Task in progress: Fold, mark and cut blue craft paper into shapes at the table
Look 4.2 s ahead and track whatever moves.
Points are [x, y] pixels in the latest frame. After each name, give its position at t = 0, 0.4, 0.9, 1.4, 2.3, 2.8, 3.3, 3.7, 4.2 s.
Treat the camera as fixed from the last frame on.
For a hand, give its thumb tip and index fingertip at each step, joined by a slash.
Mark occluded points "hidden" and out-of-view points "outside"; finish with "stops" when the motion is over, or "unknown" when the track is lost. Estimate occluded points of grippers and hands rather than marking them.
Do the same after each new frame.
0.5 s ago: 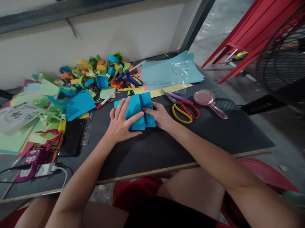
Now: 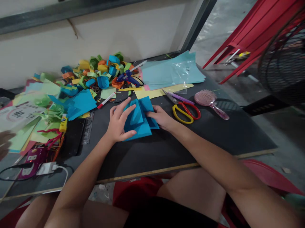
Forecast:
folded blue craft paper sheet: [141, 118] [142, 127] [143, 146] [148, 148] [146, 138] [147, 140] stops
left hand: [137, 134]/[136, 105] [126, 123]/[130, 105] [131, 113]/[130, 109] [133, 116]/[134, 115] [129, 113]/[130, 116] stops

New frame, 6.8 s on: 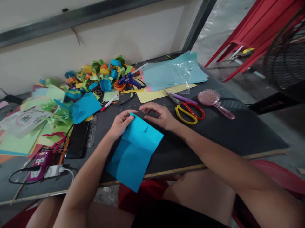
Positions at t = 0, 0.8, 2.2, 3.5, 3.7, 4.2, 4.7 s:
folded blue craft paper sheet: [135, 149] [134, 105] [127, 107] [126, 106] [126, 105] [127, 105] [131, 107]
left hand: [135, 116]/[137, 114] [139, 128]/[139, 118] [140, 123]/[142, 122] [138, 121]/[138, 121] [138, 121]/[138, 123] [139, 122]/[140, 123] [139, 125]/[144, 123]
right hand: [146, 116]/[142, 112] [153, 115]/[152, 117] [146, 117]/[146, 120] [149, 112]/[148, 114] [144, 119]/[142, 119] [147, 116]/[147, 119] [148, 114]/[147, 110]

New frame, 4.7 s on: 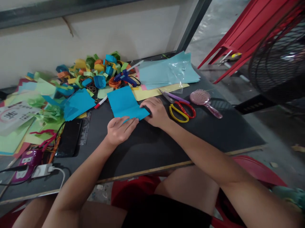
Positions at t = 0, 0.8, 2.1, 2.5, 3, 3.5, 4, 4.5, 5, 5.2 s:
folded blue craft paper sheet: [125, 105] [145, 98] [140, 126] [141, 130] [141, 132] stops
left hand: [133, 123]/[138, 122] [138, 126]/[141, 112] [129, 113]/[129, 111] [131, 115]/[131, 114] [131, 115]/[131, 116] [133, 115]/[132, 115] [133, 116]/[132, 116] [132, 115]/[131, 115] [132, 115]/[130, 114] [133, 115]/[123, 113]
right hand: [142, 112]/[141, 108] [144, 118]/[143, 117] [132, 109]/[132, 112] [132, 114]/[132, 116] [134, 115]/[133, 117] [134, 114]/[134, 117] [134, 115]/[133, 117] stops

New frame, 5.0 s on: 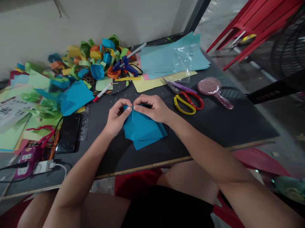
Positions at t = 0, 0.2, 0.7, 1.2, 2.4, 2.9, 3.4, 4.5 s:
folded blue craft paper sheet: [142, 128] [144, 128] [132, 116] [138, 101] [114, 93] stops
left hand: [134, 107]/[131, 107] [134, 107]/[123, 105] [117, 99]/[120, 101] [135, 115]/[139, 113] [130, 111]/[132, 111] [130, 111]/[131, 110] [129, 112]/[132, 108] [129, 110]/[130, 107]
right hand: [133, 108]/[132, 110] [134, 109]/[133, 109] [132, 104]/[130, 89] [132, 109]/[130, 104] [135, 106]/[135, 110] [139, 103]/[138, 106] [135, 106]/[135, 109] [139, 103]/[138, 107]

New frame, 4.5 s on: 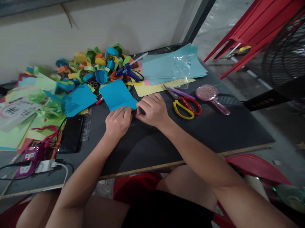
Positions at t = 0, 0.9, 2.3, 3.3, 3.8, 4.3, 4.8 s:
folded blue craft paper sheet: [118, 96] [121, 97] [121, 97] [119, 100] [120, 99] [119, 99] [120, 106]
left hand: [131, 113]/[132, 110] [129, 114]/[132, 110] [132, 114]/[130, 115] [132, 115]/[130, 117] [132, 117]/[131, 118] [132, 117]/[130, 116] [130, 110]/[129, 109]
right hand: [141, 106]/[140, 110] [151, 101]/[149, 103] [138, 113]/[135, 114] [141, 113]/[141, 114] [138, 115]/[137, 116] [146, 110]/[145, 107] [140, 108]/[142, 100]

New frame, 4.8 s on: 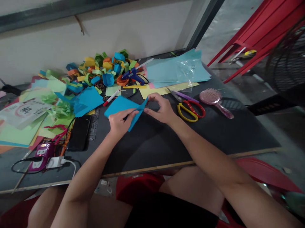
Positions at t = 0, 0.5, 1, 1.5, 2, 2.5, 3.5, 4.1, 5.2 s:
folded blue craft paper sheet: [127, 108] [139, 110] [144, 108] [158, 129] [150, 129] [150, 129] [152, 128] [154, 127] [146, 120]
left hand: [136, 112]/[135, 111] [139, 118]/[142, 100] [146, 121]/[138, 122] [142, 118]/[136, 121] [137, 112]/[135, 110] [139, 112]/[137, 112] [140, 115]/[138, 114] [141, 114]/[137, 114] [127, 102]/[124, 107]
right hand: [145, 110]/[148, 103] [146, 111]/[148, 108] [148, 111]/[146, 109] [139, 114]/[141, 116] [137, 111]/[136, 115] [138, 112]/[137, 116] [140, 113]/[139, 114] [141, 111]/[139, 113] [164, 105]/[166, 111]

